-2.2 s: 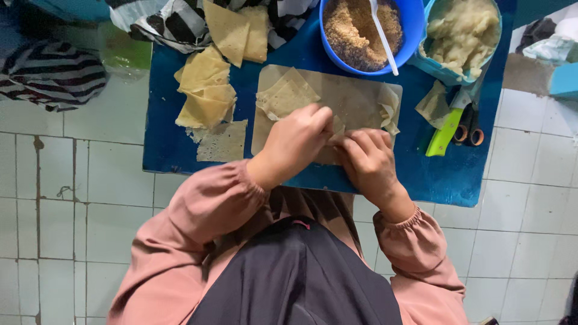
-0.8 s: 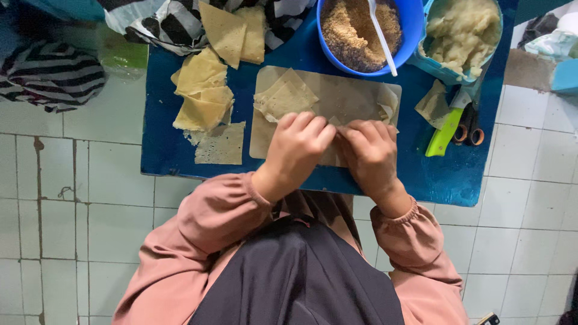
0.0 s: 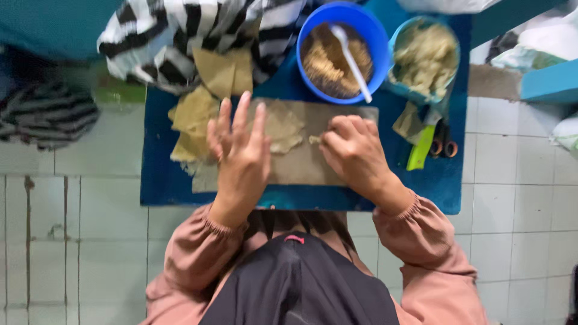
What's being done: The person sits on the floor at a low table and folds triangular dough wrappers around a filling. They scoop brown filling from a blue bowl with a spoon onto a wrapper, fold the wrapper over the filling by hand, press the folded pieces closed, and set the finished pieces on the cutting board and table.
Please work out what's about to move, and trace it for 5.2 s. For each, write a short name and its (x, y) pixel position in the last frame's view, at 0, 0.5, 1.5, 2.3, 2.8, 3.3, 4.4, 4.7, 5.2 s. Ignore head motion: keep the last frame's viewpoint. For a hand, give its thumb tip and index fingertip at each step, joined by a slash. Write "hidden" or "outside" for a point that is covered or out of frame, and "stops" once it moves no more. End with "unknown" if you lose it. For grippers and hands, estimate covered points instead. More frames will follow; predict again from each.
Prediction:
triangular dough wrapper: (367, 130) (367, 130) (338, 155) (339, 152) (333, 140) (334, 146) stops
torn dough wrapper strip: hidden hidden hidden (305, 180) (309, 171) (314, 161) (341, 183) (347, 178) (331, 180)
left hand: (266, 143)/(261, 109) (292, 165)/(296, 140) (331, 160)/(335, 154) (319, 152)/(318, 143) (324, 136)/(315, 140) (302, 155)/(306, 143) (322, 173)/(323, 163) (336, 191)/(337, 185) (317, 176)/(321, 167)
right hand: (325, 148)/(327, 141) outside (354, 159)/(345, 144) (359, 145)/(366, 140) (349, 135)/(354, 133) (363, 146)/(363, 132) (358, 167)/(362, 164) (362, 168)/(370, 159) (351, 176)/(352, 170)

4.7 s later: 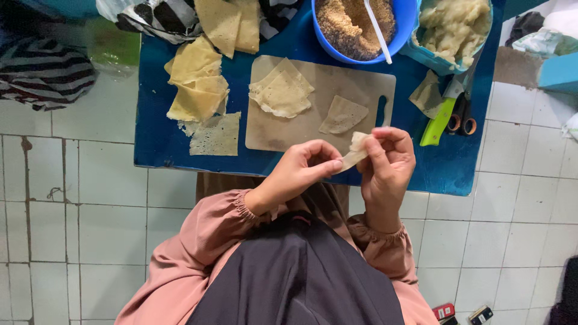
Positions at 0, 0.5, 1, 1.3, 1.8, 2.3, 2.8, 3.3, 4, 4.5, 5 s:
triangular dough wrapper: (343, 115) (343, 115) (343, 115) (343, 115) (343, 115) (332, 115) (338, 114) (334, 119) stops
torn dough wrapper strip: (354, 152) (337, 153) (339, 154) (339, 148) (308, 131) (305, 127) (336, 137) (339, 131) hidden hidden hidden
left hand: (341, 165)/(342, 159) (323, 148)/(327, 139) (328, 167)/(335, 140) (329, 158)/(334, 141) (307, 136)/(308, 117) (302, 127)/(304, 107) (330, 138)/(333, 118) (318, 123)/(320, 111) (321, 133)/(319, 122) (312, 136)/(320, 124) (313, 130)/(318, 125)
right hand: (371, 140)/(380, 132) (358, 150)/(360, 144) (365, 145)/(376, 130) (429, 114)/(433, 112) (390, 126)/(387, 114) (325, 137)/(328, 124) (346, 141)/(351, 135) (343, 134)/(358, 114) (433, 73)/(438, 64) (362, 135)/(338, 108) (364, 129)/(336, 107)

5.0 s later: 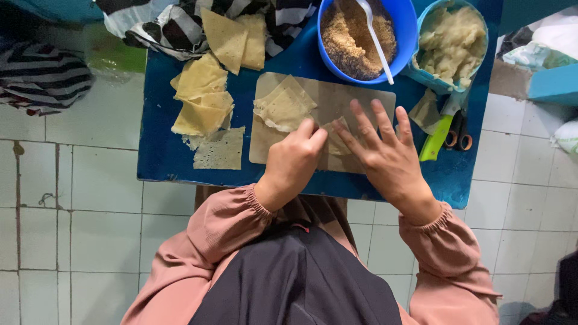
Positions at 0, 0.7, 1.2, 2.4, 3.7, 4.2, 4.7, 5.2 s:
white plastic spoon: (377, 42) (377, 42) (377, 42) (430, 41) (375, 155) (386, 142) (379, 2) (390, 32)
left hand: (314, 143)/(320, 138) (312, 143)/(318, 133) (316, 138)/(317, 129) (323, 139)/(317, 134) (325, 142)/(320, 137) (329, 142)/(324, 141) (327, 143)/(328, 141) (333, 146)/(330, 144)
right hand: (364, 143)/(337, 121) (430, 118)/(427, 81) (394, 99)/(405, 67) (478, 42)/(462, 36) (397, 164)/(390, 158) (424, 147)/(412, 140) outside/(439, 11) (350, 146)/(358, 145)

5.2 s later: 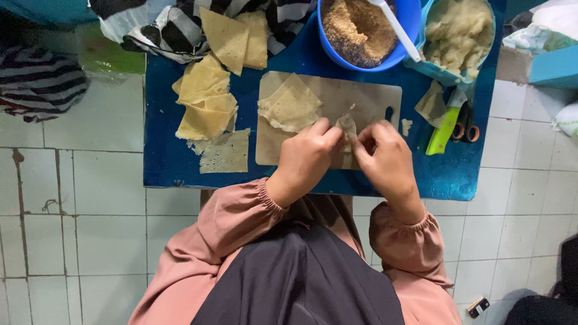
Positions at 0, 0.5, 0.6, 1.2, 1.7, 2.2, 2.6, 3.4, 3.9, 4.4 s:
triangular dough wrapper: (347, 129) (348, 129) (349, 127) (343, 126) (344, 125) (344, 117) (343, 124) (340, 138) (349, 114) hidden
left hand: (339, 142)/(336, 141) (338, 139)/(338, 128) (339, 141)/(342, 127) (324, 149)/(330, 141) (329, 132)/(328, 129) (331, 119)/(326, 113) (339, 129)/(349, 114) (327, 149)/(332, 127) (285, 134)/(284, 99) (212, 131)/(205, 116)
right hand: (355, 141)/(363, 140) (350, 139)/(364, 129) (350, 138)/(360, 133) (348, 136)/(351, 136) (344, 146)/(348, 137) (350, 129)/(351, 123) (345, 135)/(348, 122) (345, 151)/(348, 129) (361, 121)/(364, 113) unknown

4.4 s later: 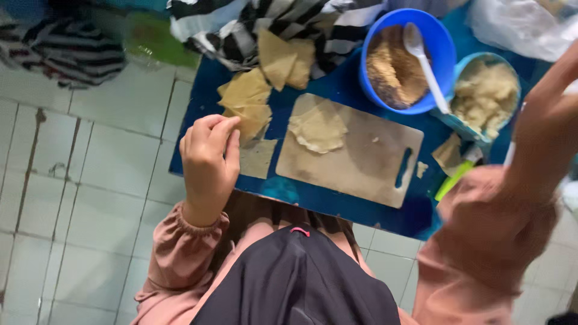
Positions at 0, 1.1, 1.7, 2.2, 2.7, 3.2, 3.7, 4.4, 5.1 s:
perforated dough wrapper: (256, 159) (269, 166) (368, 196) (374, 178) (381, 170) stops
ragged dough wrapper piece: (448, 154) (448, 154) (448, 154) (442, 145) (404, 178) (386, 166) (382, 180) (359, 192) (356, 191)
left hand: (240, 135)/(237, 121) (246, 182)/(251, 161) (348, 181)/(358, 159) (346, 161)/(352, 152) (379, 177)/(386, 152) (373, 175)/(377, 165) (356, 166)/(364, 160) (338, 185)/(339, 176) (341, 186)/(342, 180)

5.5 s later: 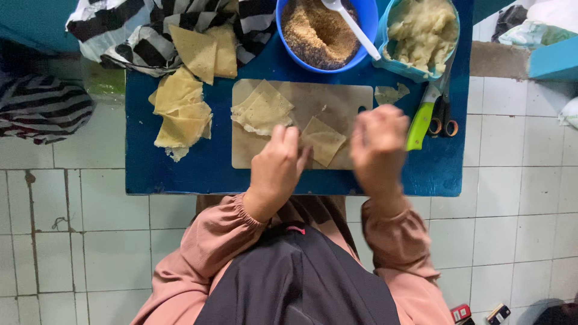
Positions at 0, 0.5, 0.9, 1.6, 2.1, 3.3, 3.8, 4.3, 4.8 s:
white plastic spoon: (356, 28) (356, 28) (356, 28) (356, 28) (356, 28) (351, 18) (354, 30) (398, 47) (350, 151)
left hand: (309, 147)/(296, 141) (306, 143)/(300, 131) (313, 144)/(297, 141) (314, 145)/(297, 143) (312, 144)/(305, 138) (316, 146)/(306, 142) (315, 147)/(308, 143) (314, 147)/(303, 147) (314, 150)/(304, 148)
right hand: (362, 123)/(363, 115) (412, 74)/(415, 70) (342, 137)/(320, 117) (340, 137)/(319, 116) (405, 146)/(388, 114) (384, 33)/(389, 27) (385, 11)/(369, 23) (454, 42)/(430, 53) (378, 168)/(371, 159)

